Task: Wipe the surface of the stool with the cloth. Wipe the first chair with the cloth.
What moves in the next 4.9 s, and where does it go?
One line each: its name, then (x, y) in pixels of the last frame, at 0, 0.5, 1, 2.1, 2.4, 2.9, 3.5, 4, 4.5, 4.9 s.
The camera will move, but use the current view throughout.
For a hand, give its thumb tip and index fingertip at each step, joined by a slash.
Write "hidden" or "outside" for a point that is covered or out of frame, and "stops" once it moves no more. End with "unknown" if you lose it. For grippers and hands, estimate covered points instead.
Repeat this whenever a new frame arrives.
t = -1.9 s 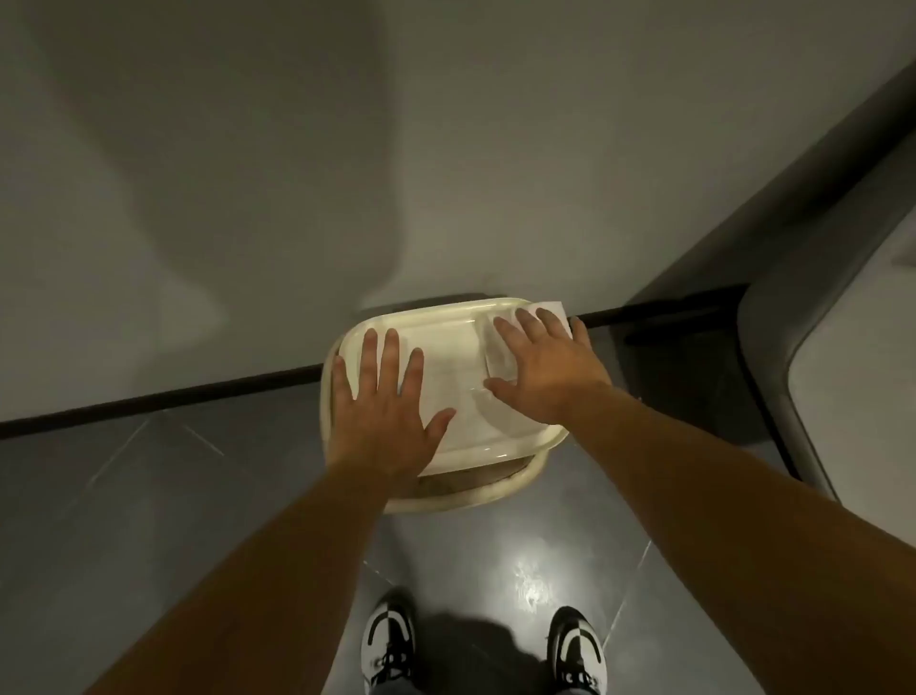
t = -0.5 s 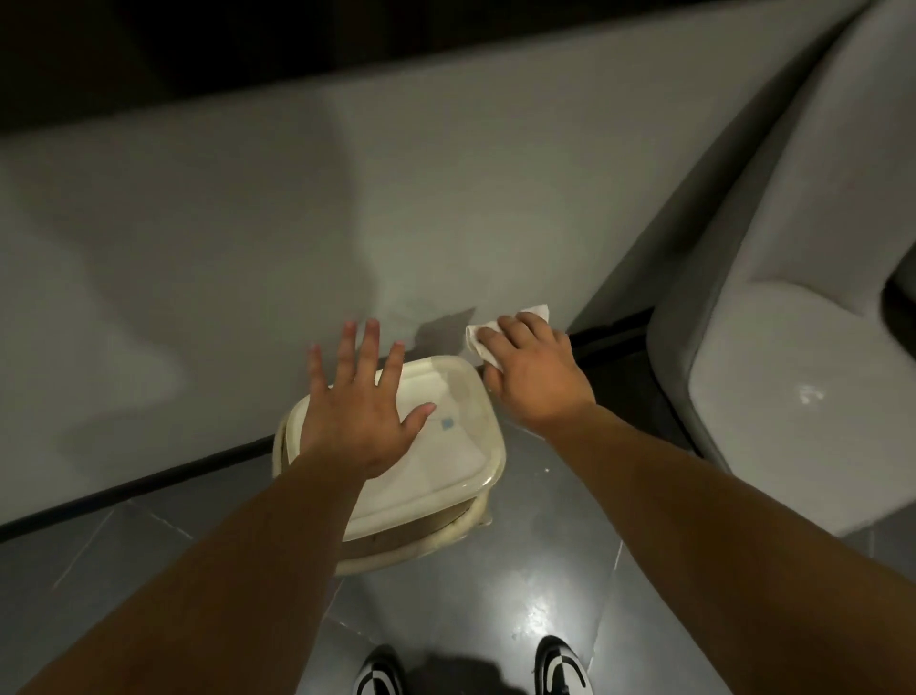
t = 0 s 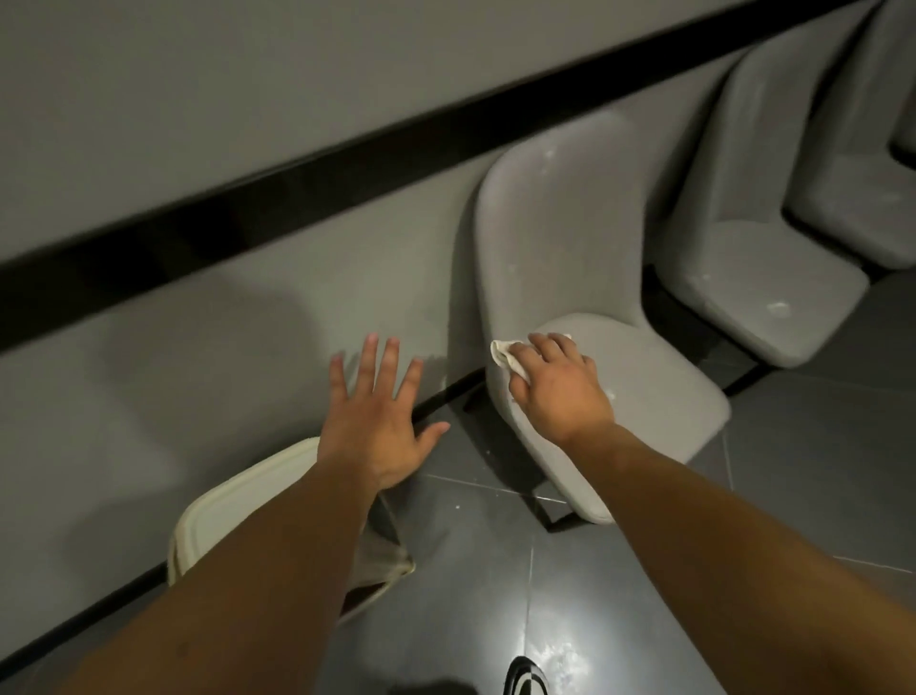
white cloth: (527, 357) (705, 284) (692, 250) (688, 268) (627, 296) (599, 402) (551, 344) (587, 384) (595, 378) (554, 345)
left hand: (446, 415)/(415, 355) (644, 370)/(600, 301) (598, 346)/(579, 304) (663, 384)/(604, 360) (635, 414)/(584, 395) (577, 431)/(532, 428) (520, 396)/(512, 417) stops
right hand: (517, 373)/(515, 349) (704, 295)/(699, 283) (693, 255)/(687, 246) (697, 265)/(688, 270) (635, 298)/(625, 293) (590, 436)/(574, 404) (540, 361)/(527, 339) (584, 417)/(561, 381) (583, 398)/(567, 373) (536, 358)/(531, 336)

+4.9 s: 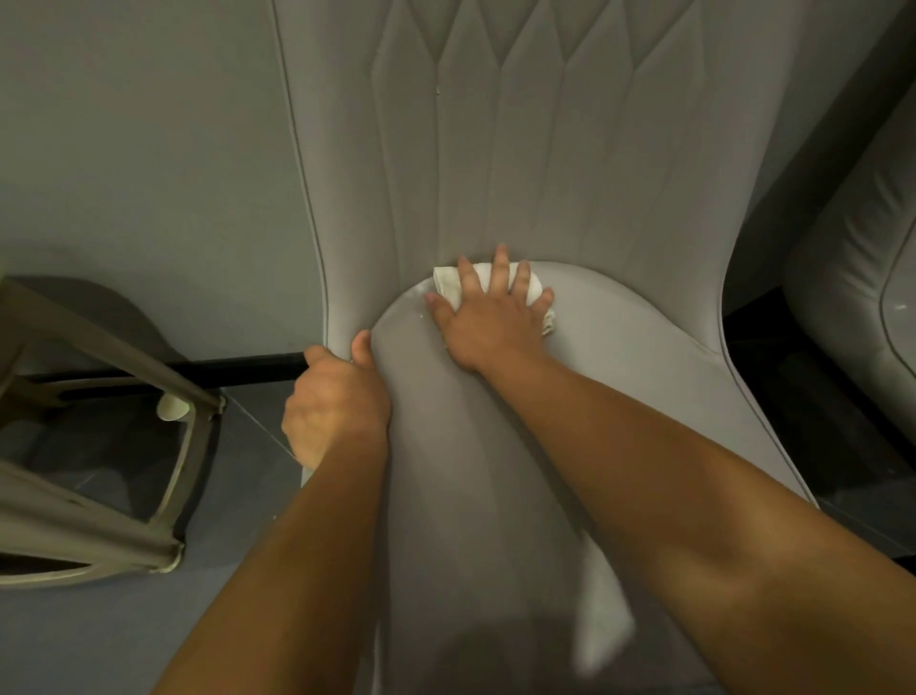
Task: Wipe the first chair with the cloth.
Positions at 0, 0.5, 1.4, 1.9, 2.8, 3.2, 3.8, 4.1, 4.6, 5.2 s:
white cloth: (492, 294) (432, 311) (550, 325) (708, 553) (553, 506) (408, 406) (393, 355) (384, 360) (402, 592) (512, 77)
left hand: (357, 330)/(328, 369) (337, 332)/(327, 363) (334, 333)/(319, 358) (369, 346)/(299, 326) (357, 344)/(328, 360) (351, 362)/(353, 352) (366, 118)/(283, 102) (364, 104)/(284, 100) (359, 112)/(292, 121) (357, 148)/(307, 169)
right hand: (433, 290)/(461, 266) (389, 342)/(381, 308) (512, 352)/(522, 312) (662, 612)/(665, 509) (485, 580)/(514, 473) (340, 427)/(357, 372) (339, 365)/(363, 335) (323, 399)/(334, 328) outside/(346, 621) (486, 77)/(483, 1)

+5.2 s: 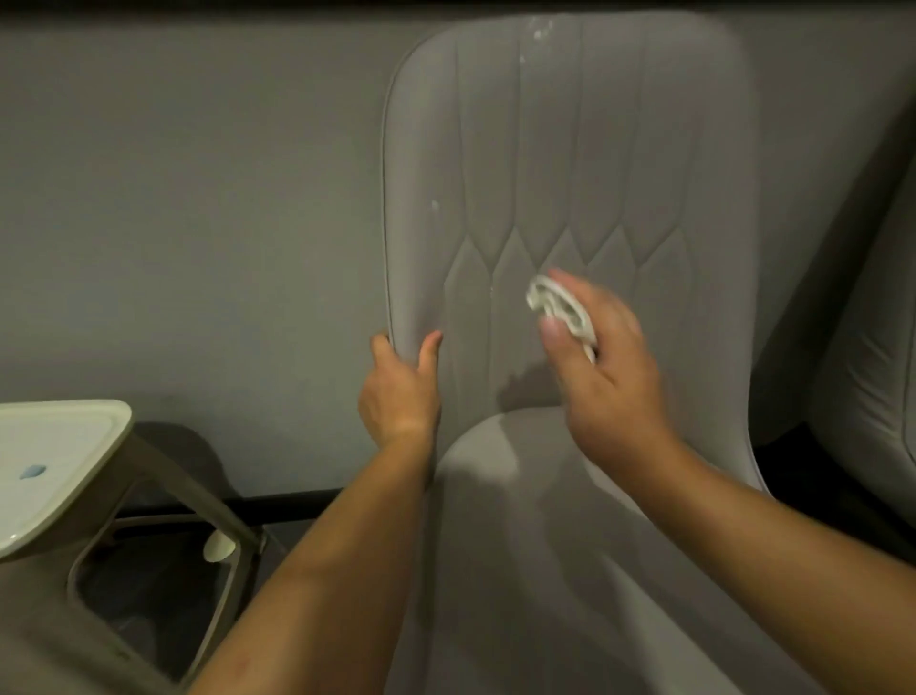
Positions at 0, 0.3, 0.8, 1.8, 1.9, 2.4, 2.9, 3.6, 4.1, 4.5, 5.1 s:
white cloth: (563, 312) (426, 128) (406, 243) (559, 41) (591, 44) (477, 39) (614, 16) (609, 252) (438, 120) (527, 169) (560, 215)
right hand: (546, 315)/(540, 270) (366, 167)/(371, 108) (399, 302)/(370, 273) (524, 79)/(534, 16) (548, 82)/(568, 20) (429, 59)/(439, 25) (575, 49)/(587, 8) (572, 290)/(584, 239) (391, 163)/(390, 116) (508, 210)/(491, 171) (517, 221)/(538, 183)

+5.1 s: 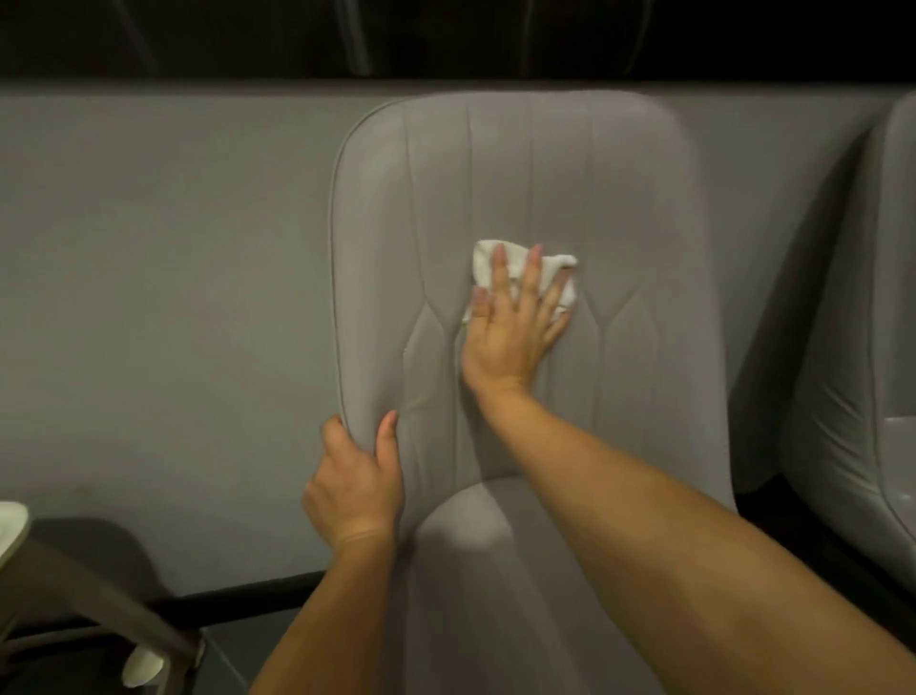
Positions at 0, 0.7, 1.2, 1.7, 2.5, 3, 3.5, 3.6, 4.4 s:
white cloth: (521, 281) (634, 305) (456, 373) (602, 389) (447, 482) (447, 520) (443, 544) (437, 565) (367, 360)
left hand: (388, 413)/(345, 433) (381, 413)/(343, 436) (372, 413)/(341, 429) (365, 414)/(336, 429) (363, 413)/(337, 430) (364, 412)/(336, 428) (362, 412)/(332, 428) (362, 413)/(333, 428) (389, 626)/(366, 661)
right hand: (477, 287)/(496, 249) (599, 341)/(601, 288) (427, 403)/(425, 359) (599, 421)/(578, 381) (447, 517)/(428, 453) (410, 575)/(419, 525) (411, 586)/(405, 556) (411, 609)/(403, 576) (317, 423)/(311, 377)

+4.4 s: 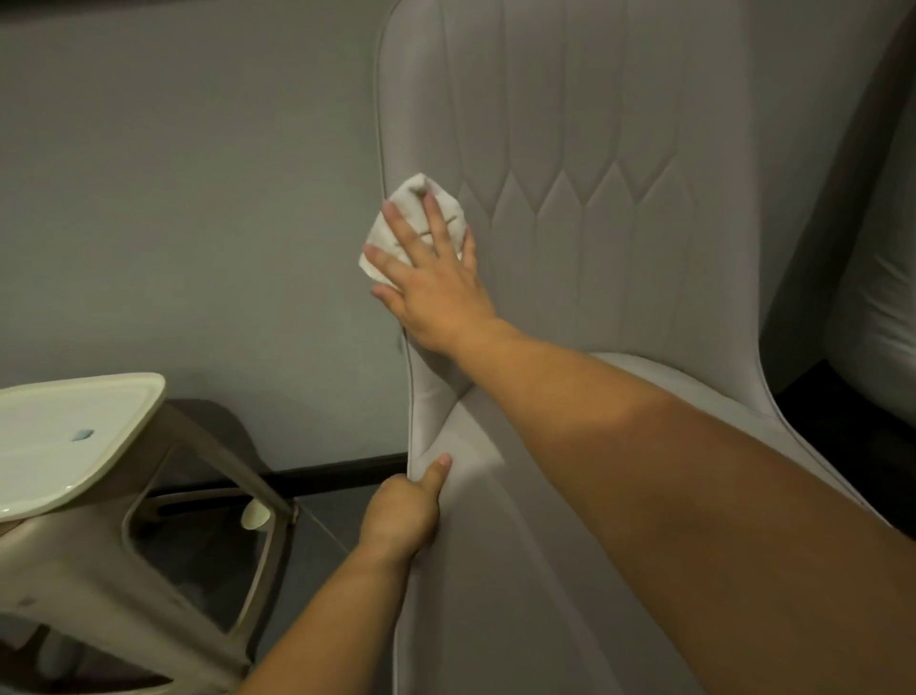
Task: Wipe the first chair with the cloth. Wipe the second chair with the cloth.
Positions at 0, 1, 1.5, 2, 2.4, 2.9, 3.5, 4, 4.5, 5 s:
white cloth: (415, 235) (427, 312) (423, 289) (520, 351) (541, 370) (593, 423) outside outside outside outside
left hand: (444, 452)/(427, 486) (471, 503)/(443, 504) (458, 418)/(407, 425) (445, 405)/(408, 426) (460, 405)/(390, 352) (539, 436)/(491, 370) outside/(767, 117) outside outside outside
right hand: (377, 288)/(369, 253) (421, 364)/(391, 322) (414, 339)/(390, 301) (545, 373)/(502, 363) (504, 402)/(507, 370) (571, 443)/(560, 426) outside outside outside outside

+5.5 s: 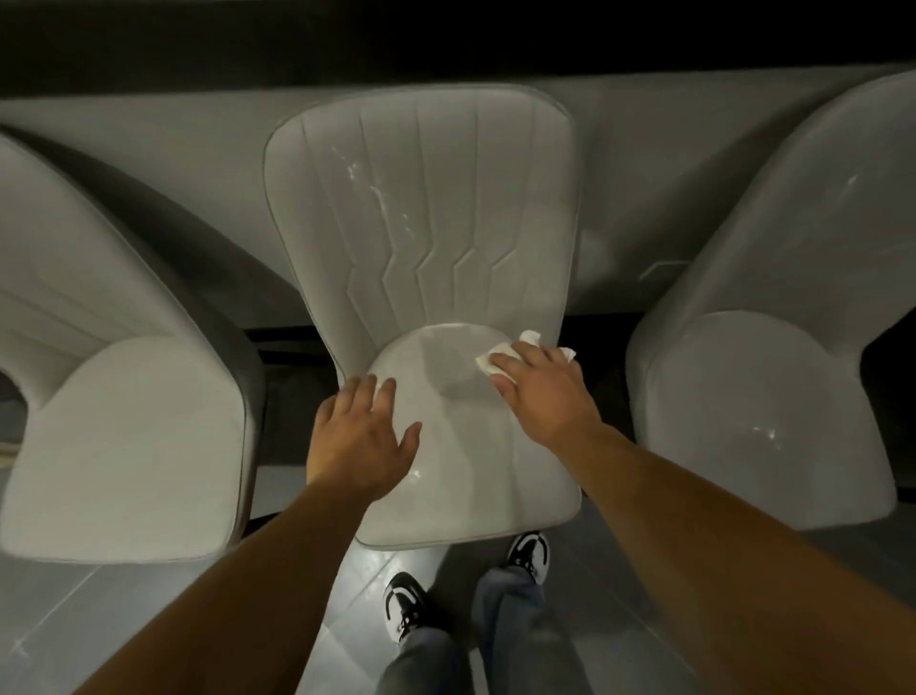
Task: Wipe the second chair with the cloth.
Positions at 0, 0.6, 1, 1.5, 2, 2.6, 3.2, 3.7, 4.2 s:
white cloth: (524, 355) (452, 369) (462, 362) (459, 345) (402, 355) (467, 347) (383, 367) (391, 387) (388, 374)
left hand: (417, 420)/(385, 377) (390, 423)/(353, 395) (383, 418)/(350, 396) (372, 408)/(344, 404) (369, 406)/(351, 413) (369, 412)/(351, 421) (364, 410)/(353, 423) (357, 413)/(353, 423) (356, 413)/(353, 423)
right hand: (498, 373)/(491, 354) (424, 390)/(433, 358) (426, 379)/(436, 347) (431, 355)/(445, 328) (386, 375)/(390, 349) (454, 363)/(468, 331) (367, 382)/(377, 351) (379, 407)/(382, 386) (370, 393)/(379, 356)

